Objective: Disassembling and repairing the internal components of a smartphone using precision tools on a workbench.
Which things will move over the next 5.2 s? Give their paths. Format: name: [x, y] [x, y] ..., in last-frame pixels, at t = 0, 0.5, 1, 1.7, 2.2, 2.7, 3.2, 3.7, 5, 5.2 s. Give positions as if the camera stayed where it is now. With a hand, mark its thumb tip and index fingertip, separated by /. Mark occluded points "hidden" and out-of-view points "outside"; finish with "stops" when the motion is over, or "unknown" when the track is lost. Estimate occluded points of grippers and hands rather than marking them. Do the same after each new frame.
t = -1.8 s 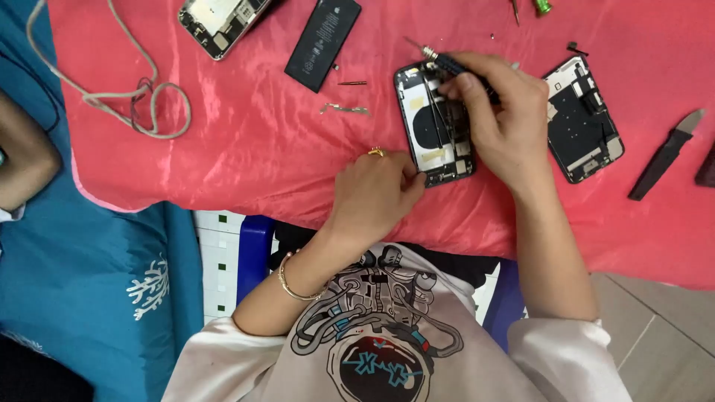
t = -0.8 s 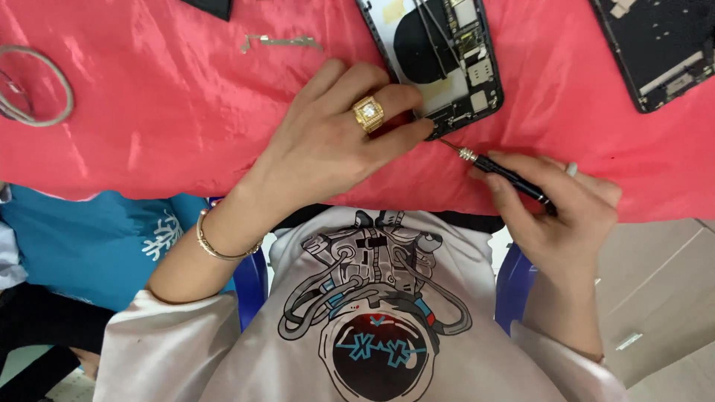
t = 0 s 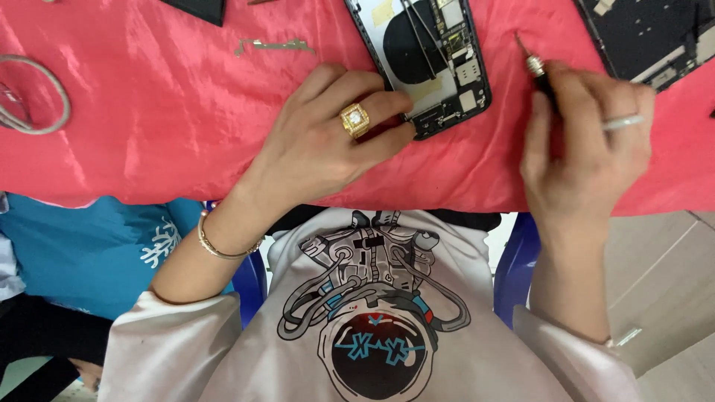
black precision screwdriver: [544, 83] [534, 89] [525, 95] stops
metal tweezers: [426, 31] [403, 17] [499, 117] [464, 134] [460, 132] [453, 135] [441, 128] [436, 132] [448, 132] [446, 136]
open smartphone chassis with charging coil: [419, 41] [419, 41] [417, 44] [416, 46] [416, 51] [416, 51] [408, 53] [400, 57] stops
left hand: [395, 105]/[397, 129] [355, 149]/[358, 141] [398, 145]/[386, 103] [388, 105]/[395, 123] [397, 104]/[393, 125] [395, 104]/[391, 125] [389, 117]/[392, 115] [378, 113]/[381, 116] [366, 103]/[362, 121] [367, 102]/[367, 116]
right hand: [552, 85]/[552, 60] [396, 34]/[413, 26] [471, 126]/[485, 115] [458, 142]/[457, 125] [454, 131]/[454, 118] [449, 137]/[450, 123] [449, 121]/[440, 123] [445, 123]/[430, 125] [425, 132]/[428, 128] [423, 137]/[426, 129]

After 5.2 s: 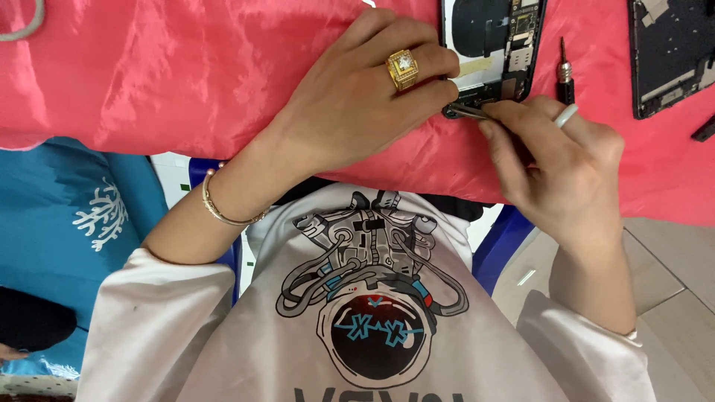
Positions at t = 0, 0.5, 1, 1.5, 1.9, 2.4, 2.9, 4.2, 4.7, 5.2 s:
metal tweezers: [492, 119] [490, 127] [475, 137] [471, 135] [494, 141] [496, 135] [507, 127] [478, 121] [473, 124] [467, 120]
open smartphone chassis with charging coil: [489, 20] [489, 20] [489, 23] [488, 25] [488, 25] [488, 25] [488, 25] [492, 28] [487, 31] [483, 34]
left hand: [443, 67]/[443, 83] [448, 70]/[443, 89] [454, 75]/[445, 92] [457, 78]/[449, 96] [462, 74]/[460, 89] [468, 70]/[455, 97] [490, 85]/[455, 110] [451, 89]/[440, 94] [439, 89]/[428, 91] [438, 87]/[431, 91]
right hand: [487, 116]/[490, 107] [483, 122]/[487, 114] [477, 138]/[479, 123] [475, 144]/[477, 125] [496, 141]/[498, 128] [498, 137]/[499, 122] [506, 127]/[513, 110] [506, 116]/[492, 115] [492, 118]/[483, 114] [502, 113]/[481, 111]

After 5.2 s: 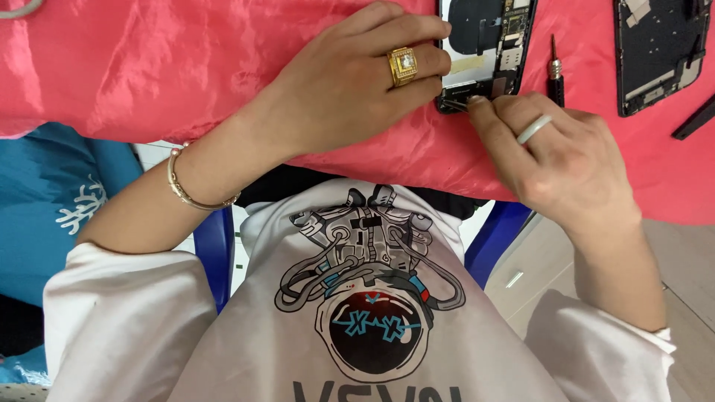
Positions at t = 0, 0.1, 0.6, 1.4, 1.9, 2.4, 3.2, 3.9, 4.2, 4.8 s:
metal tweezers: [468, 108] [467, 109] [469, 107] [495, 111] [498, 111] [486, 104] [473, 108] [532, 96] [561, 96] [542, 88]
open smartphone chassis with charging coil: [487, 20] [487, 20] [487, 20] [494, 15] [504, 15] [506, 14] [491, 19] [497, 6] outside outside
left hand: [442, 72]/[434, 77] [440, 71]/[433, 77] [437, 74]/[432, 72] [461, 72]/[462, 83] [473, 66]/[462, 89] [480, 76]/[464, 92] [463, 77]/[452, 85] [474, 88]/[481, 77] [509, 101]/[532, 72] [438, 52]/[442, 33]
right hand: [502, 101]/[482, 98] [508, 98]/[480, 96] [500, 103]/[481, 96] [500, 118]/[499, 99] [510, 109]/[505, 97] [512, 100]/[499, 94] [504, 106]/[487, 92] [529, 93]/[525, 86] [548, 97]/[537, 78] [538, 92]/[527, 75]

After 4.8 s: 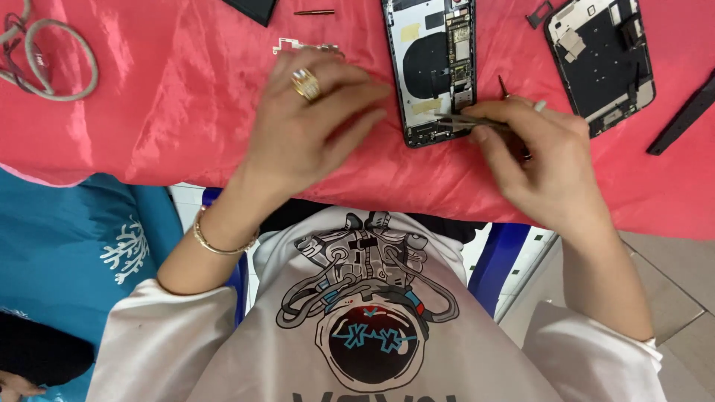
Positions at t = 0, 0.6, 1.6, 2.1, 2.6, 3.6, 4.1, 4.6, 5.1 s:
metal tweezers: [483, 123] [429, 109] [458, 140] [464, 148] [463, 149] [455, 143] [457, 147] [461, 144] [452, 139]
left hand: [383, 104]/[383, 91] [377, 100]/[378, 90] [394, 108]/[398, 110] [423, 110]/[410, 122] [427, 111]/[415, 122] [413, 95]/[410, 106] [412, 95]/[410, 109] [421, 101]/[421, 104] [409, 97]/[409, 100]
right hand: [479, 126]/[469, 113] [427, 102]/[434, 97] [447, 143]/[449, 136] [444, 146]/[449, 141] [444, 147]/[450, 144] [439, 135]/[443, 141] [441, 136]/[439, 140] [444, 130]/[441, 144] [439, 129]/[439, 134]

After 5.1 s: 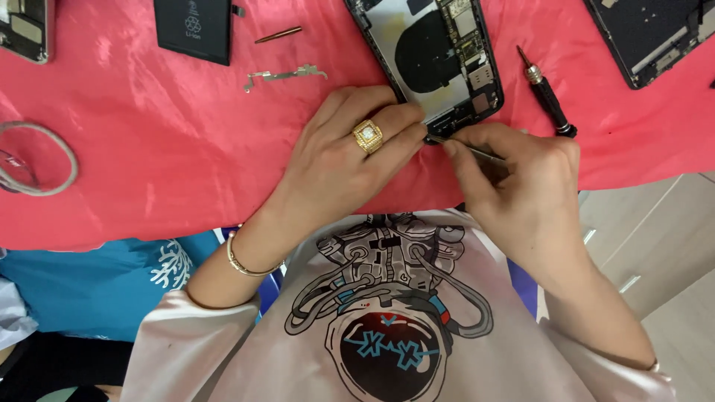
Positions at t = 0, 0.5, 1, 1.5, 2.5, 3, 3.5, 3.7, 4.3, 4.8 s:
metal tweezers: [471, 152] [465, 164] [461, 168] [464, 165] [462, 158] [475, 144] [465, 151] [465, 150] [460, 149] [458, 151]
left hand: [414, 122]/[415, 127] [409, 124]/[411, 127] [415, 124]/[419, 125] [427, 124]/[427, 124] [439, 129]/[433, 135] [443, 142]/[438, 143] [440, 142]/[438, 146] [441, 143]/[440, 145] [445, 143]/[445, 137] [436, 144]/[436, 141]
right hand: [454, 143]/[455, 147] [446, 153]/[451, 146] [449, 158]/[450, 156] [447, 156]/[454, 146] [457, 160]/[461, 145] [482, 151]/[483, 142] [500, 139]/[472, 143] [500, 138]/[473, 142] [492, 144]/[469, 141] [475, 147]/[467, 142]

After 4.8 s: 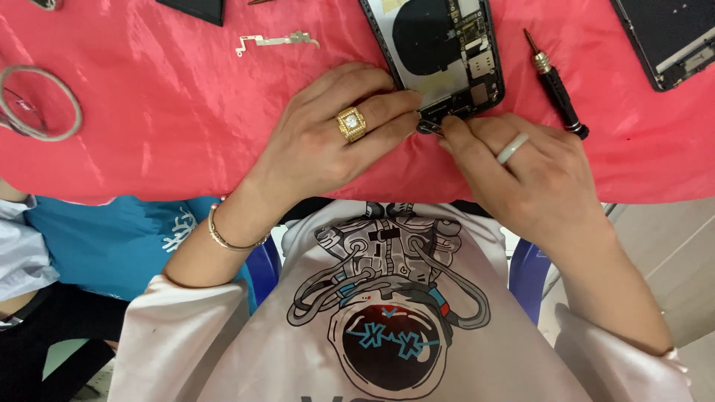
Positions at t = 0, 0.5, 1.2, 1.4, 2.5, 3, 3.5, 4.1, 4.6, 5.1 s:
black precision screwdriver: [553, 84] [553, 84] [546, 89] [552, 88] [506, 145] [495, 139] stops
metal tweezers: [440, 132] [472, 132] [522, 120] [507, 121] [504, 108] [493, 99] stops
open smartphone chassis with charging coil: [431, 32] [434, 36] [400, 25] [404, 20] [409, 5] stops
left hand: [410, 116]/[412, 115] [407, 109]/[408, 115] [421, 93]/[441, 102] [435, 99]/[446, 106] [443, 84]/[450, 90] [437, 73]/[446, 80] stops
right hand: [459, 128]/[450, 122] [467, 137]/[484, 123] [530, 125]/[535, 113] [520, 130]/[524, 111] [518, 135]/[517, 111] [509, 124]/[505, 97] [507, 124]/[503, 101] [504, 124]/[504, 97] [505, 125]/[505, 103] [504, 127]/[506, 107]

